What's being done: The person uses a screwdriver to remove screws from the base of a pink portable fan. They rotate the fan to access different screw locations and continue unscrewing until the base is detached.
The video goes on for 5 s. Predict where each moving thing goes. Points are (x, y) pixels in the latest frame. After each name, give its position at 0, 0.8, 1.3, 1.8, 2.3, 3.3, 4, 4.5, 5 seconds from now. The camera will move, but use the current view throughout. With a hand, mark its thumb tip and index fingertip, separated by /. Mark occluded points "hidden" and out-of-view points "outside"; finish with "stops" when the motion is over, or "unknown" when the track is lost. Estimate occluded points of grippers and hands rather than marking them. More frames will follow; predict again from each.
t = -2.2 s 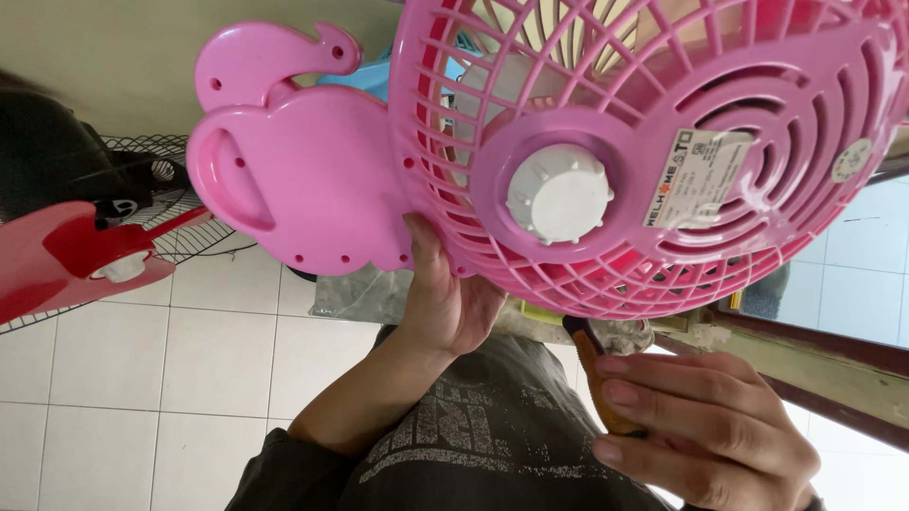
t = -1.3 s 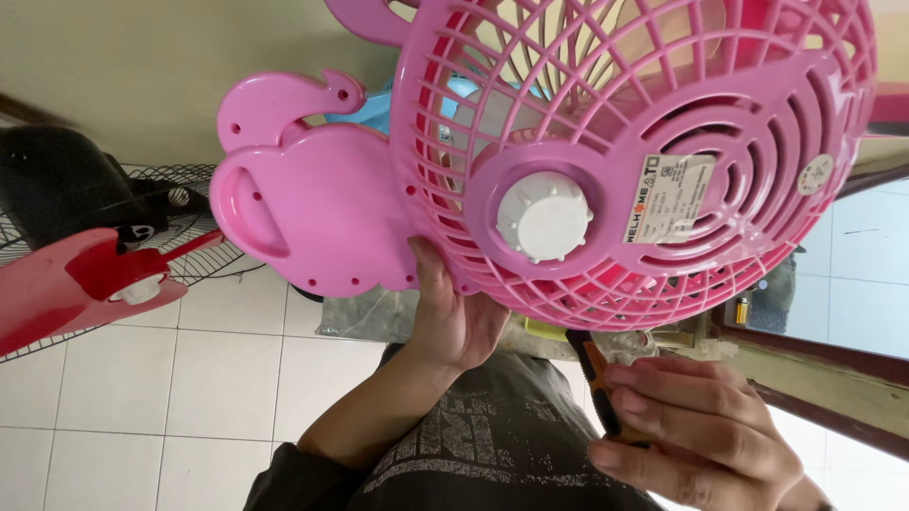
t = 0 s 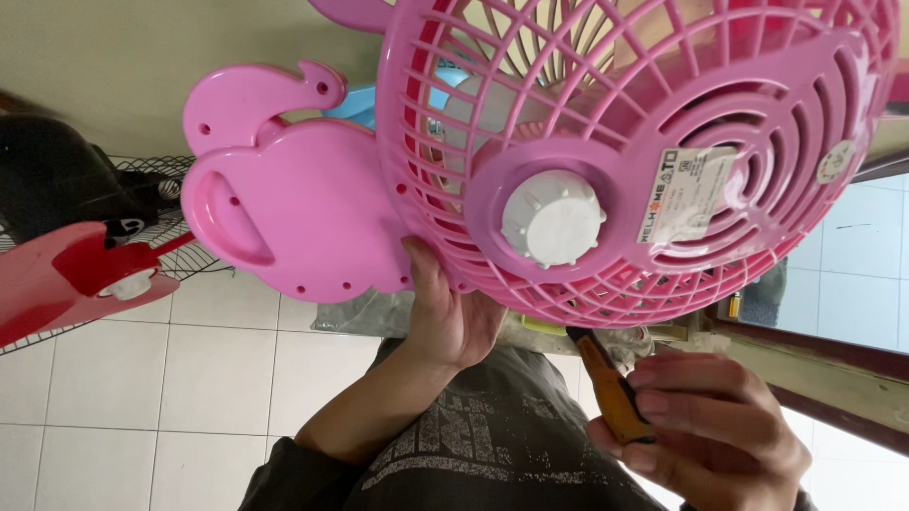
pink portable fan: (575, 149) (579, 147) (572, 145) (564, 140) (572, 145) (557, 129) (570, 143) (582, 147) (589, 149)
orange and black screwdriver: (608, 383) (614, 369) (620, 377) (607, 365) (610, 371) (675, 388) (640, 377) (620, 373) (612, 370)
right hand: (591, 431)/(631, 444) (596, 414)/(643, 424) (587, 430)/(639, 438) (599, 445)/(631, 420) (589, 429)/(627, 430) (700, 431)/(774, 451) (645, 422)/(706, 439) (612, 420)/(659, 434) (599, 413)/(642, 423)

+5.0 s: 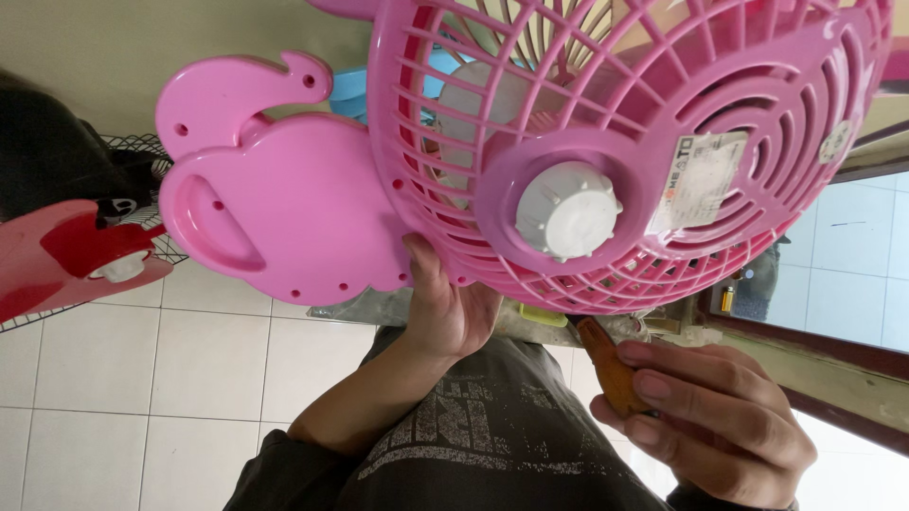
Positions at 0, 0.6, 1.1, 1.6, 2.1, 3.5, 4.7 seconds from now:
pink portable fan: (589, 139) (575, 153) (579, 150) (574, 139) (586, 133) (570, 139) (559, 124)
orange and black screwdriver: (609, 365) (590, 394) (596, 385) (622, 365) (623, 342) (614, 366) (651, 372)
left hand: (413, 240)/(493, 199) (394, 240)/(479, 191) (400, 245)/(480, 193) (403, 238)/(484, 205) (419, 239)/(487, 187) (403, 238)/(488, 193) (397, 226)/(481, 182)
right hand: (596, 408)/(639, 419) (591, 457)/(597, 465) (558, 444)/(602, 450) (646, 446)/(661, 417) (618, 384)/(672, 377) (574, 418)/(609, 423) (654, 427)/(682, 436)

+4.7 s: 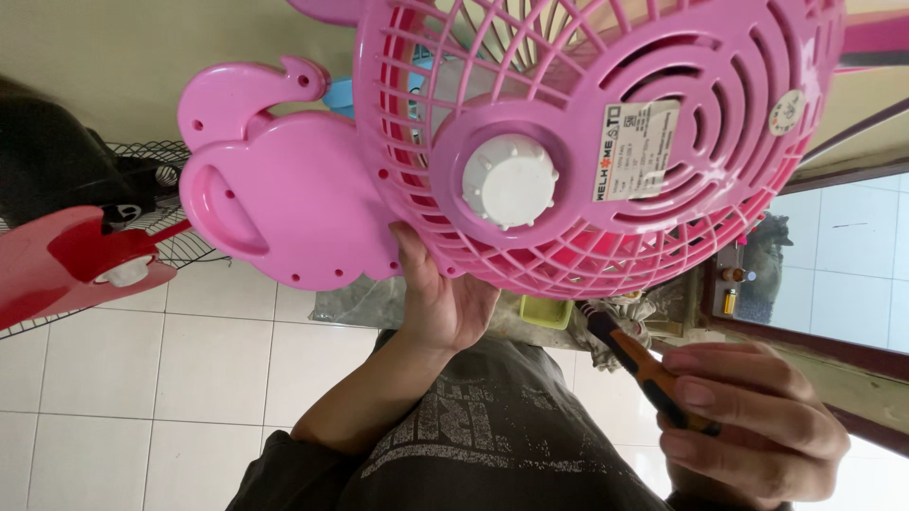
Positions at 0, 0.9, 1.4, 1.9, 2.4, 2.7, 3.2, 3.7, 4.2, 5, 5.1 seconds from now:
pink portable fan: (551, 128) (528, 130) (521, 130) (544, 148) (547, 146) (537, 141) (537, 153) (535, 144) (554, 125) (547, 113) (555, 118)
orange and black screwdriver: (643, 366) (684, 371) (627, 359) (589, 367) (586, 375) (571, 371) (565, 376) (589, 364) (572, 332) (588, 334) (590, 338)
left hand: (396, 228)/(477, 185) (378, 224)/(474, 184) (382, 229)/(463, 187) (378, 237)/(460, 187) (377, 238)/(461, 185) (373, 234)/(455, 182) (366, 241)/(449, 180) (375, 239)/(459, 183) (397, 223)/(473, 180) (403, 216)/(480, 178) (408, 215)/(484, 177)
right hand: (647, 420)/(674, 428) (735, 416)/(795, 396) (641, 397)/(712, 378) (577, 412)/(644, 399) (567, 422)/(631, 420) (549, 420)/(610, 417) (545, 417)/(600, 408) (549, 404)/(629, 393) (567, 374)/(611, 365) (568, 383)/(607, 369) (578, 389)/(616, 370)

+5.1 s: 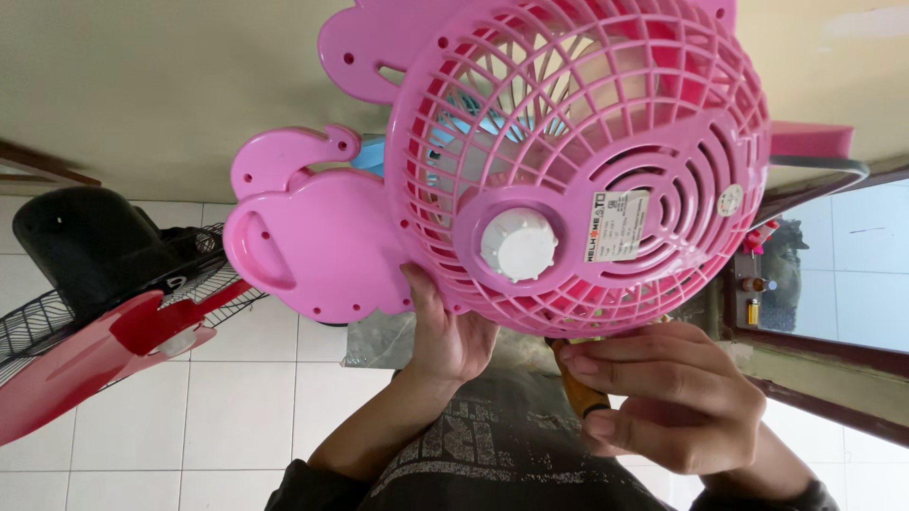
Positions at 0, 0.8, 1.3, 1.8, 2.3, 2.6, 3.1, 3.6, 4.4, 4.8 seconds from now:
pink portable fan: (537, 170) (540, 167) (531, 159) (523, 185) (548, 184) (550, 179) (516, 194) (505, 210) (541, 185) (542, 195)
orange and black screwdriver: (579, 379) (587, 372) (725, 321) (606, 346) (594, 349) (617, 333) (600, 344) hidden hidden (725, 321)
left hand: (408, 267)/(477, 226) (407, 267)/(478, 225) (398, 254)/(475, 214) (387, 239)/(455, 208) (472, 297)/(475, 258) (490, 298)/(496, 266) (433, 273)/(445, 255) (428, 281)/(433, 272) (434, 265)/(471, 244) (441, 306)/(483, 270)
right hand: (574, 429)/(605, 409) (595, 417)/(626, 411) (803, 334)/(810, 311) (663, 277)/(644, 266) (658, 287)/(628, 264) (682, 270)/(655, 259) (623, 300)/(606, 273) (640, 286)/(592, 248) (692, 271)/(654, 240) (787, 313)/(754, 296)

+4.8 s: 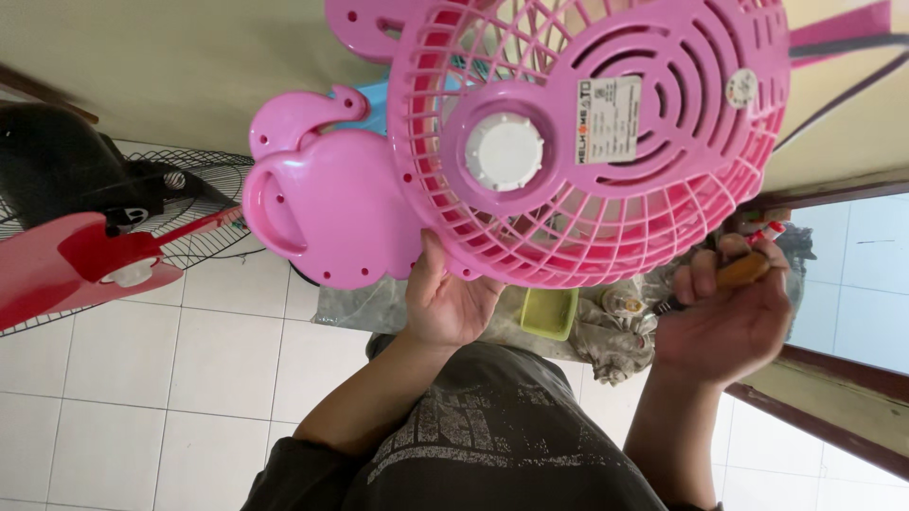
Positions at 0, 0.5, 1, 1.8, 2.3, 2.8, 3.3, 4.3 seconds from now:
pink portable fan: (547, 121) (536, 124) (545, 136) (538, 139) (544, 142) (554, 143) (575, 142) (557, 131)
orange and black screwdriver: (724, 278) (687, 309) (695, 377) (622, 355) (611, 352) (620, 351) (630, 350) (660, 346)
left hand: (431, 235)/(478, 200) (453, 254)/(486, 208) (455, 264)/(480, 232) (450, 265)/(470, 230) (452, 265)/(471, 246) (455, 266)/(475, 240) (463, 266)/(478, 249) (455, 256)/(473, 230)
right hand: (791, 272)/(758, 251) (693, 320)/(721, 281) (715, 425)/(779, 404) (606, 400)/(664, 398) (590, 396)/(642, 390) (592, 372)/(669, 371) (610, 376)/(690, 370) (690, 378)/(737, 337)

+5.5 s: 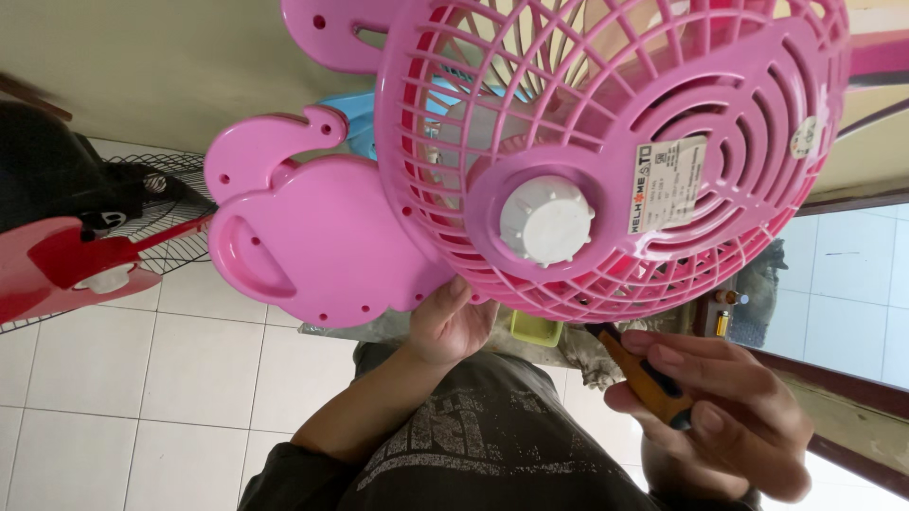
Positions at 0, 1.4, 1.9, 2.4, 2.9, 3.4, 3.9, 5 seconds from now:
pink portable fan: (568, 153) (559, 146) (569, 147) (559, 145) (556, 144) (558, 146) (551, 146) (549, 140)
orange and black screwdriver: (642, 376) (621, 353) (638, 351) (635, 353) (629, 345) (642, 343) (630, 341) (648, 374)
left hand: (463, 282)/(485, 253) (456, 275)/(478, 246) (467, 277)/(486, 240) (457, 273)/(482, 233) (463, 280)/(479, 263) (468, 277)/(485, 263) (457, 271)/(477, 232) (452, 264)/(478, 233)
right hand: (610, 397)/(705, 409) (598, 364)/(655, 354) (624, 405)/(690, 382) (655, 390)/(698, 379) (625, 375)/(674, 360) (625, 390)/(690, 371) (641, 362)/(664, 361) (640, 411)/(686, 424)

